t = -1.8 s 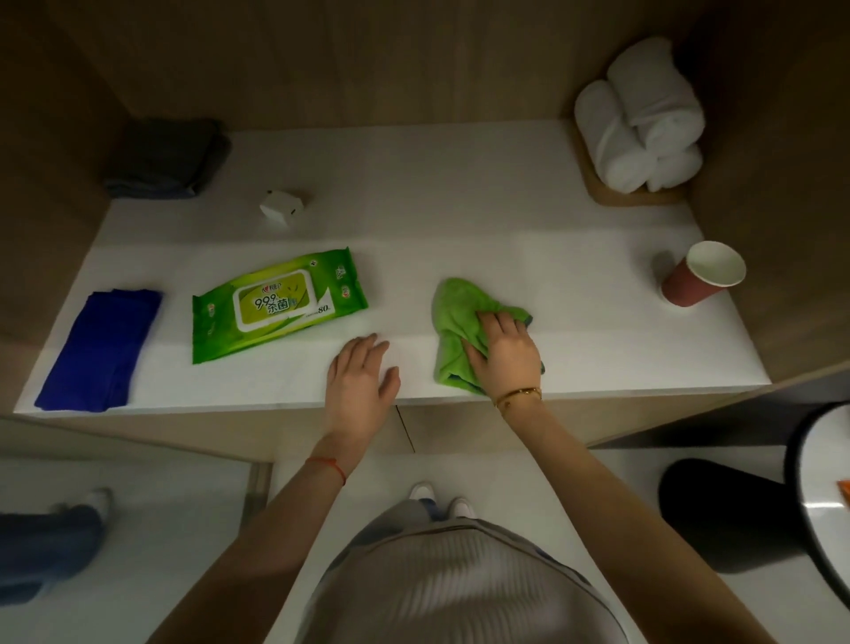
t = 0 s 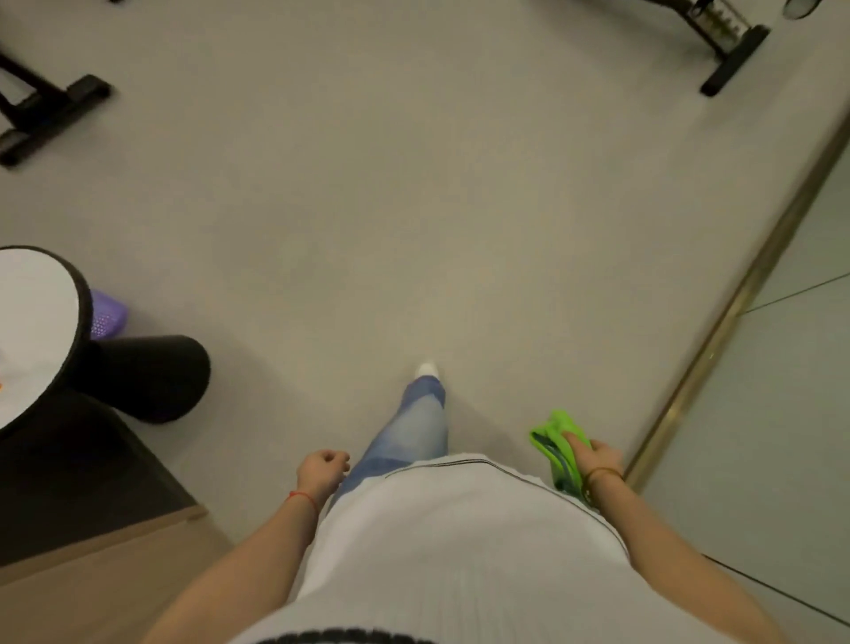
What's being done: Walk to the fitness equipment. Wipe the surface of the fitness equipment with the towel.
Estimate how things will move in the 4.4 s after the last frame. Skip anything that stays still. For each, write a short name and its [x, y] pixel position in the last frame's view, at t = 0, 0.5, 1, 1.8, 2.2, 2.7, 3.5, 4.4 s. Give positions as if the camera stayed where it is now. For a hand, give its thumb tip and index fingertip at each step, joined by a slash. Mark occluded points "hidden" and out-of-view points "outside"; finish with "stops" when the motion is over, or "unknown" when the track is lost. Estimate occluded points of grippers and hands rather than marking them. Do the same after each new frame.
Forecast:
green towel: [562, 451] [579, 290] [637, 176] outside outside outside outside outside
left hand: [345, 461]/[349, 473] [395, 240]/[399, 248] [485, 99]/[486, 107] outside outside outside outside outside
right hand: [561, 436]/[566, 457] [582, 287]/[583, 312] [639, 173]/[630, 205] outside/[701, 20] outside outside outside outside

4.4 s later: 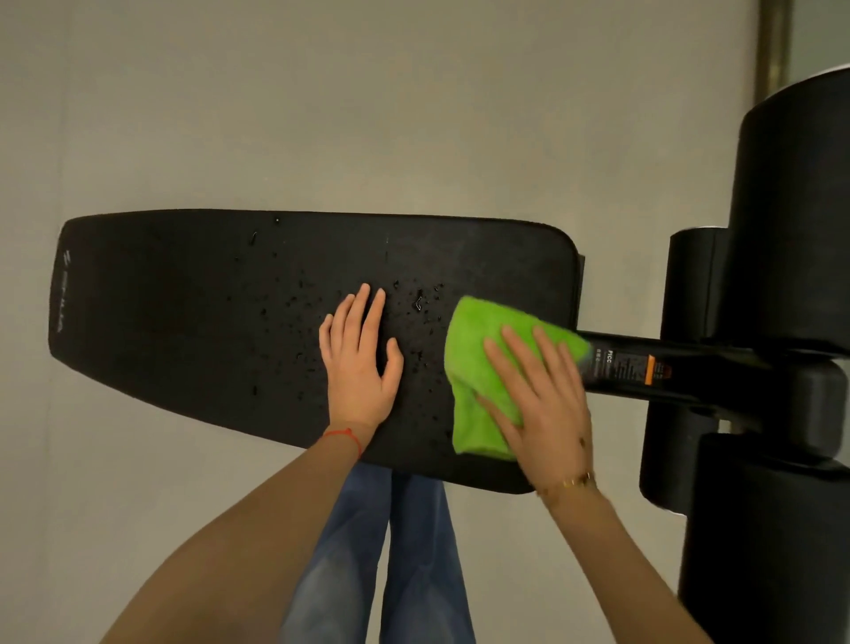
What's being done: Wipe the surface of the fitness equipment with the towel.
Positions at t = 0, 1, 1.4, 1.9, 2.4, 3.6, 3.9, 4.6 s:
green towel: [505, 376] [524, 364] [550, 313] [556, 369] [552, 386] [491, 380] [464, 312] [449, 348]
left hand: [388, 338]/[376, 294] [388, 338]/[377, 296] [418, 290]/[415, 243] [418, 291]/[417, 245] [418, 292]/[418, 246] [393, 310]/[386, 263] [367, 319]/[357, 276] [363, 315]/[356, 273]
right hand: [484, 388]/[497, 335] [500, 372]/[531, 326] [548, 311]/[595, 277] [543, 372]/[594, 335] [539, 393]/[592, 354] [464, 386]/[486, 335] [436, 321]/[457, 271] [432, 359]/[439, 308]

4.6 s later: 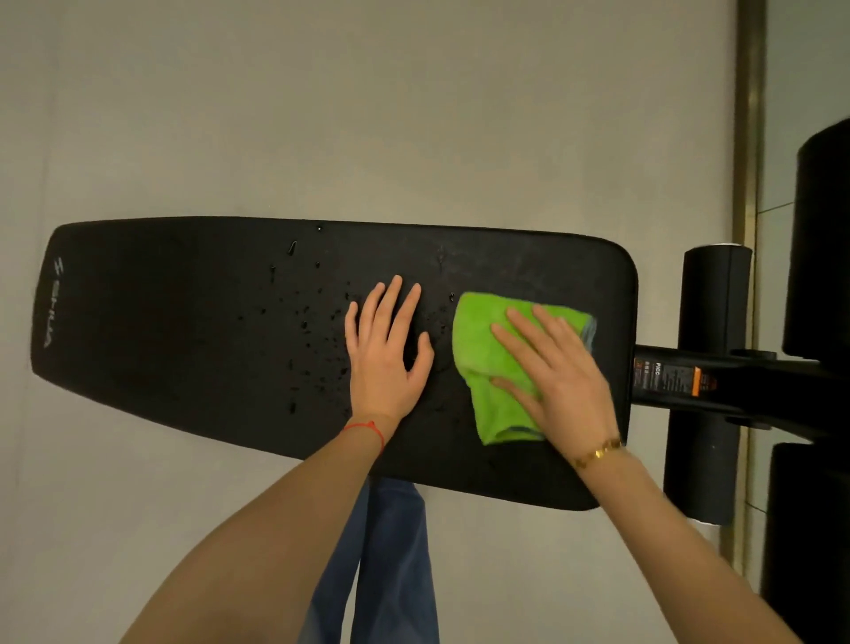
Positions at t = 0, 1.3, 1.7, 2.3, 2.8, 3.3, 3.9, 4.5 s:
green towel: [514, 364] [510, 370] [561, 335] [497, 367] [461, 277] [451, 260] [446, 308] [434, 372]
left hand: [418, 330]/[411, 287] [419, 332]/[411, 289] [420, 333]/[412, 290] [419, 333]/[413, 289] [344, 323]/[331, 279] stops
right hand: [496, 375]/[502, 323] [484, 382]/[500, 332] [538, 339]/[568, 299] [466, 380]/[486, 326] [425, 286]/[449, 240] [416, 263]/[446, 222] [413, 315]/[441, 270] [412, 381]/[431, 335]

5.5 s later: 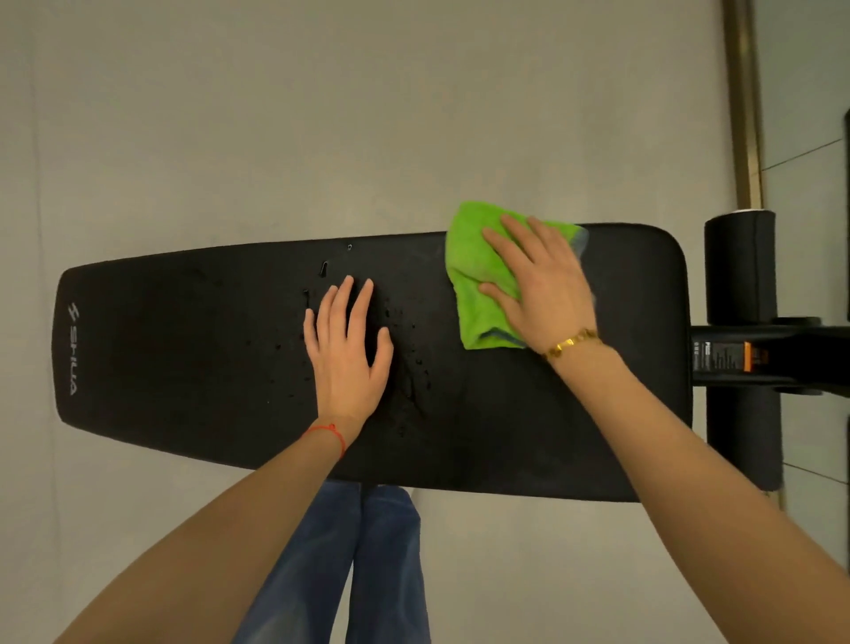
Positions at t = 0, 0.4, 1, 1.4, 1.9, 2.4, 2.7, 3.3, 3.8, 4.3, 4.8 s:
green towel: [506, 274] [553, 260] [562, 249] [575, 250] [511, 256] [418, 260] [487, 255] [467, 252] [553, 252] [474, 291] [444, 346]
left hand: [378, 328]/[363, 284] [381, 269]/[372, 232] [385, 268]/[374, 233] [385, 268]/[375, 235] [385, 269]/[376, 233] [372, 274]/[358, 233] [352, 280]/[333, 244] [354, 279]/[333, 244] [354, 281]/[333, 244] [334, 335]/[322, 294] [330, 338]/[322, 296]
right hand: [482, 284]/[494, 235] [527, 252]/[538, 213] [534, 247]/[533, 215] [552, 245]/[551, 214] [491, 253]/[495, 214] [387, 256]/[400, 221] [457, 253]/[468, 220] [431, 243]/[437, 220] [528, 246]/[542, 219] [433, 300]/[449, 247] [421, 350]/[427, 302]

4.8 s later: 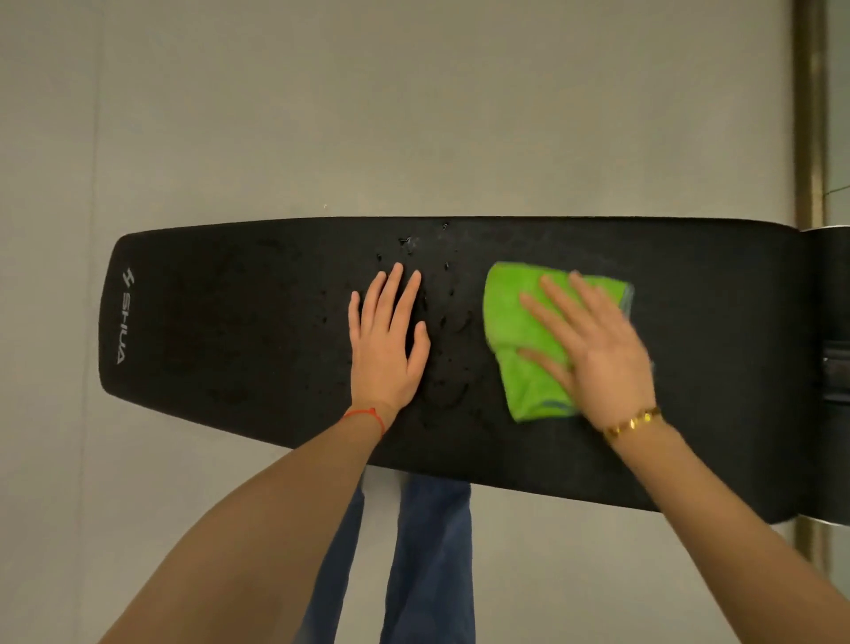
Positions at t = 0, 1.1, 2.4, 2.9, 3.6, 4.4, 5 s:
green towel: [549, 337] [548, 293] [643, 448] [664, 421] [559, 321] [443, 260] [377, 241]
left hand: [417, 321]/[412, 276] [416, 320]/[412, 275] [449, 387]/[438, 341] [450, 386]/[438, 340] [433, 383]/[426, 337] [320, 287]/[310, 248] [307, 263]/[295, 226]
right hand: [523, 340]/[531, 289] [512, 304]/[525, 252] [605, 453]/[636, 398] [629, 420]/[659, 370] [520, 322]/[552, 275] [415, 278]/[428, 218] [347, 233]/[374, 208]

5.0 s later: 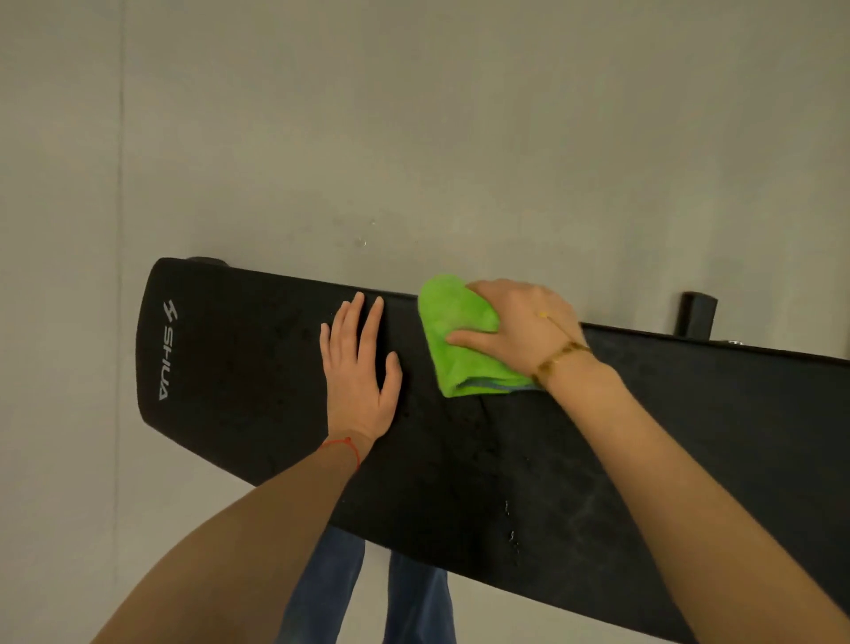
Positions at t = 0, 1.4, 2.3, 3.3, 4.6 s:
green towel: [473, 340] [468, 332] [548, 350] [556, 409] [578, 587]
left hand: [388, 350]/[374, 303] [389, 350]/[375, 303] [390, 349]/[375, 303] [434, 428]/[429, 379] [470, 511]/[470, 467]
right hand: [445, 336]/[466, 292] [425, 328]/[455, 287] [511, 344]/[535, 301] [520, 420]/[541, 361] [536, 622]/[554, 536]

